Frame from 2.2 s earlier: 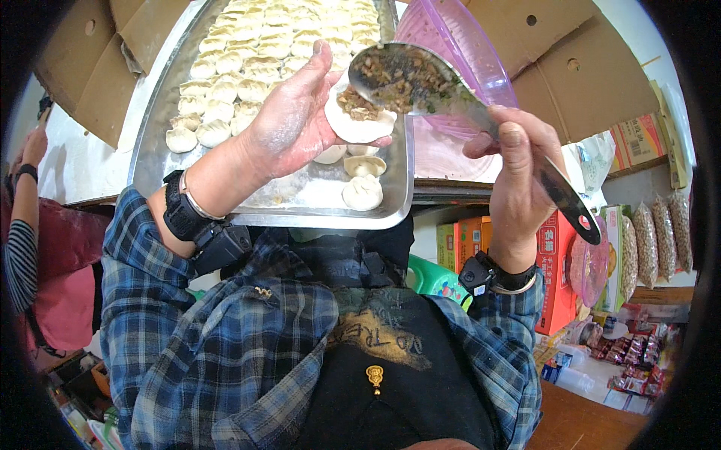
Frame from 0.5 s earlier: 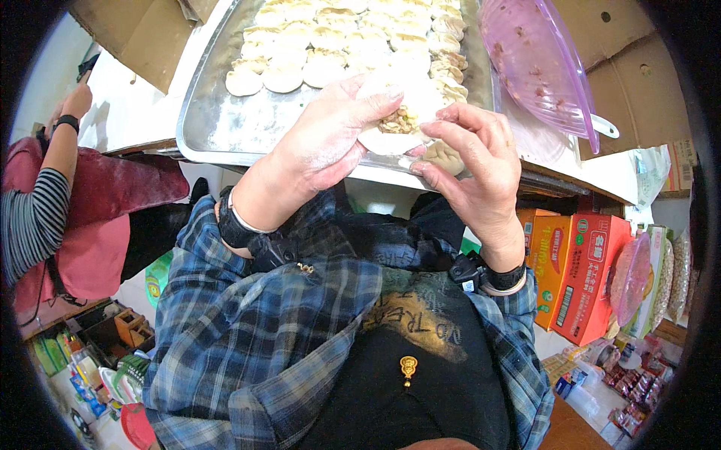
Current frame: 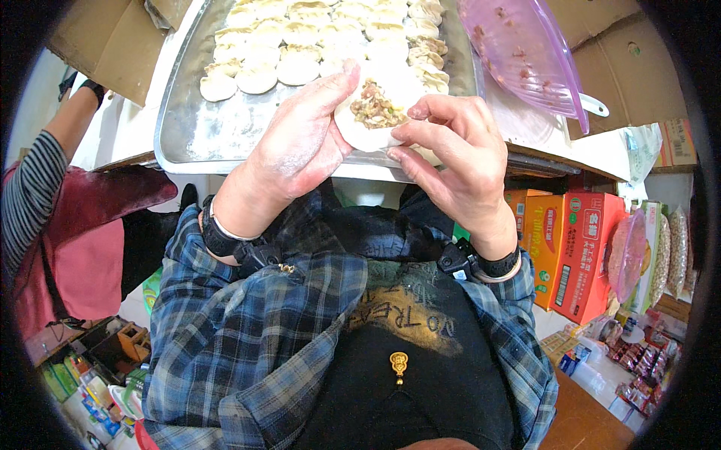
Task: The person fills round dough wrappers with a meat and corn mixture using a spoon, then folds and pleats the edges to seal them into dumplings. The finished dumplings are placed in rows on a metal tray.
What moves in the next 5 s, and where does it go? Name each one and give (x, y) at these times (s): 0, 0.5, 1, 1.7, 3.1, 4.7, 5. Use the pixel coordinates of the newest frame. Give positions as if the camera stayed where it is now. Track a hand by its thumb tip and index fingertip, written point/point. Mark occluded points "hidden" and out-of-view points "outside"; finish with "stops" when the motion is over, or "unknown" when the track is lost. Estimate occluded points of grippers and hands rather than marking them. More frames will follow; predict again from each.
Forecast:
filled dumpling wrapper: (375, 110) (379, 118) (386, 105) (394, 103) (403, 127) (388, 112) (395, 109)
left hand: (345, 61)/(386, 64) (357, 72)/(393, 69) (361, 78)/(405, 78) (397, 113)/(418, 98) (390, 111)/(393, 112) (379, 92)/(389, 95) (387, 105)/(391, 96)
right hand: (405, 152)/(405, 130) (412, 153)/(408, 136) (416, 121)/(428, 120) (425, 96)/(432, 98) (403, 111)/(403, 105) (409, 110)/(408, 106) (419, 101)/(414, 106)

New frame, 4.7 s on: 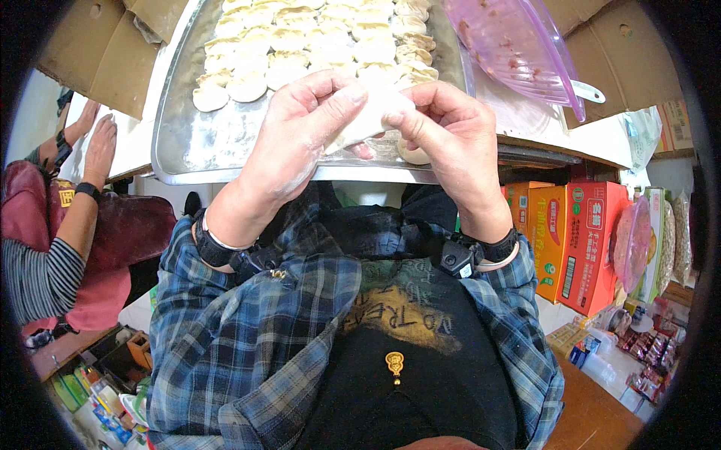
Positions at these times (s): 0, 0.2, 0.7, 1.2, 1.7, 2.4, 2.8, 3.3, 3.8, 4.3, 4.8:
filled dumpling wrapper: (372, 112) (380, 109) (379, 111) (386, 113) (389, 119) (389, 130) (379, 118) (374, 122) (369, 138) (373, 117) (366, 120)
left hand: (360, 94)/(372, 96) (369, 106)/(375, 96) (359, 106)/(365, 104) (365, 122)/(371, 109) (358, 113)/(361, 104) (370, 113)/(371, 112) (364, 103)/(367, 94) (372, 113)/(372, 109) (374, 117)/(372, 121) (356, 93)/(361, 99) (359, 95)/(363, 103)
right hand: (393, 109)/(393, 105) (403, 99)/(400, 104) (397, 100)/(394, 95) (395, 95)/(393, 89) (392, 100)/(390, 97) (388, 104)/(385, 97) (395, 102)/(394, 83) (395, 98)/(388, 93) (383, 110)/(383, 104) (403, 111)/(394, 100) (384, 99)/(383, 105)

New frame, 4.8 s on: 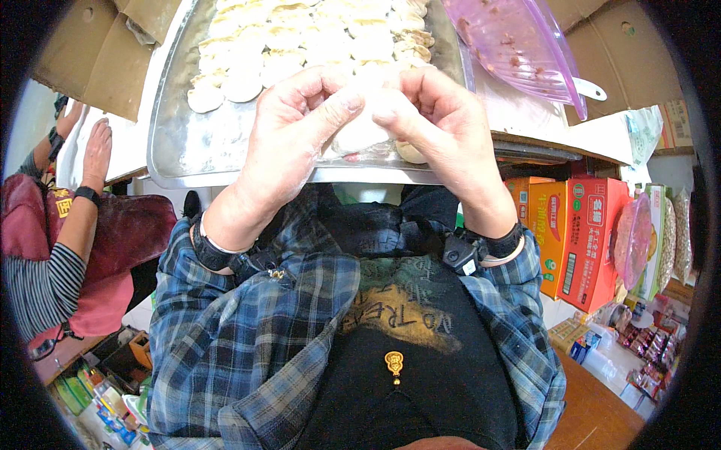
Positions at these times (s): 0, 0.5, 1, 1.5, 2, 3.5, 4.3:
filled dumpling wrapper: (363, 119) (359, 132) (380, 110) (383, 114) (375, 113) (373, 106) (388, 134)
left hand: (355, 94)/(359, 102) (357, 91)/(370, 92) (354, 102)/(355, 95) (354, 108)/(353, 103) (354, 99)/(360, 98) (346, 99)/(349, 98) (364, 125)/(363, 111)
right hand: (381, 98)/(381, 104) (371, 113)/(366, 95) (386, 94)/(385, 87) (387, 95)/(387, 86) (384, 101)/(382, 91) (384, 86)/(382, 88) (373, 110)/(377, 81)

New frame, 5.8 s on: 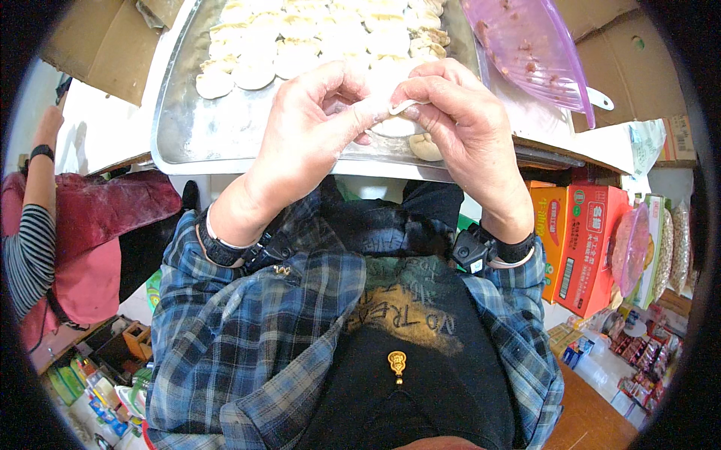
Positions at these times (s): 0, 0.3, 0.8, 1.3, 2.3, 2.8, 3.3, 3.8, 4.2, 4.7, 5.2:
filled dumpling wrapper: (393, 118) (396, 124) (396, 125) (392, 128) (393, 133) (396, 134) (390, 130) (394, 138) (394, 142) (397, 137) (402, 141)
left hand: (385, 107)/(378, 106) (386, 109)/(388, 104) (385, 111)/(385, 105) (383, 109)/(385, 103) (388, 117)/(385, 114) (389, 119)/(388, 116) (388, 110)/(387, 112) (389, 119)/(388, 117) (399, 133)/(394, 116) (393, 121)/(394, 114) (400, 127)/(398, 120)
right hand: (415, 107)/(403, 99) (407, 114)/(408, 94) (413, 108)/(407, 94) (399, 112)/(400, 99) (413, 121)/(410, 111) (414, 116)/(415, 102) (409, 117)/(409, 105) (416, 128)/(414, 119) (410, 127)/(413, 107) (423, 127)/(423, 118) (419, 129)/(416, 111)

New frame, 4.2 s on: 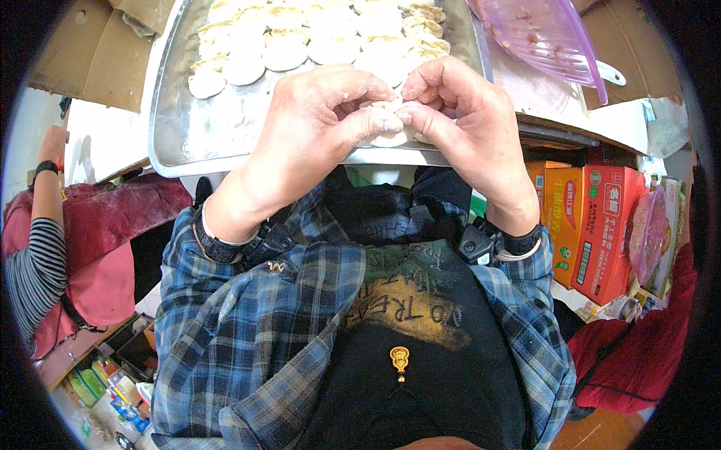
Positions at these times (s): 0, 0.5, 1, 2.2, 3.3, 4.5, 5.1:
filled dumpling wrapper: (388, 127) (390, 121) (396, 125) (375, 98) (378, 93) (383, 106) (393, 101)
left hand: (391, 117)/(386, 99) (384, 104)/(385, 98) (392, 110)/(390, 104) (392, 103)/(405, 76) (367, 64)/(393, 55) (380, 76)/(402, 70) (396, 118)/(404, 68)
right hand: (403, 110)/(405, 88) (417, 108)/(417, 99) (412, 111)/(407, 92) (378, 71)/(374, 60) (400, 71)/(395, 53) (377, 69)/(376, 58) (384, 58)/(383, 64)

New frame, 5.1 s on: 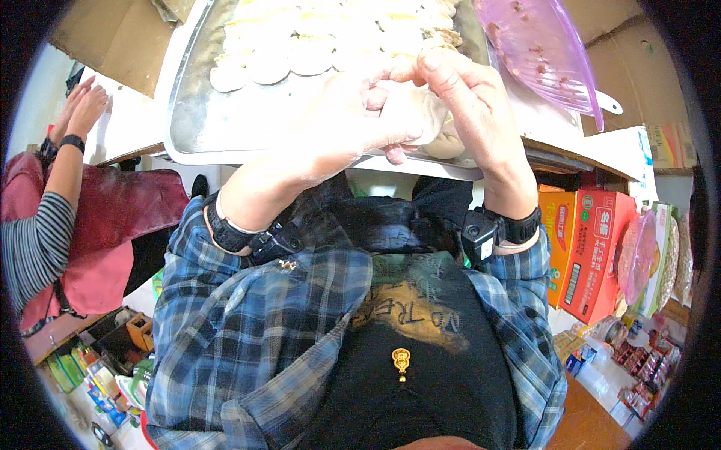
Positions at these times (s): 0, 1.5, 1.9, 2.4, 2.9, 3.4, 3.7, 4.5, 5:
filled dumpling wrapper: (417, 115) (402, 125) (405, 129) (405, 130) (402, 118) (400, 118) (400, 117) (400, 103) (400, 103)
left hand: (418, 131)/(427, 86) (392, 138)/(398, 107) (388, 135)/(397, 113) (392, 122)/(407, 111) (389, 68)/(401, 58) (390, 95)/(396, 84) (398, 95)/(397, 85) (394, 76)/(393, 66) (389, 82)/(395, 69)
right hand: (414, 75)/(411, 81) (556, 162)/(550, 154) (550, 158)/(544, 150) (543, 154)/(537, 147) (543, 151)/(538, 140) (534, 150)/(528, 140) (536, 145)/(533, 134) (457, 72)/(447, 55) (445, 78)/(442, 66)

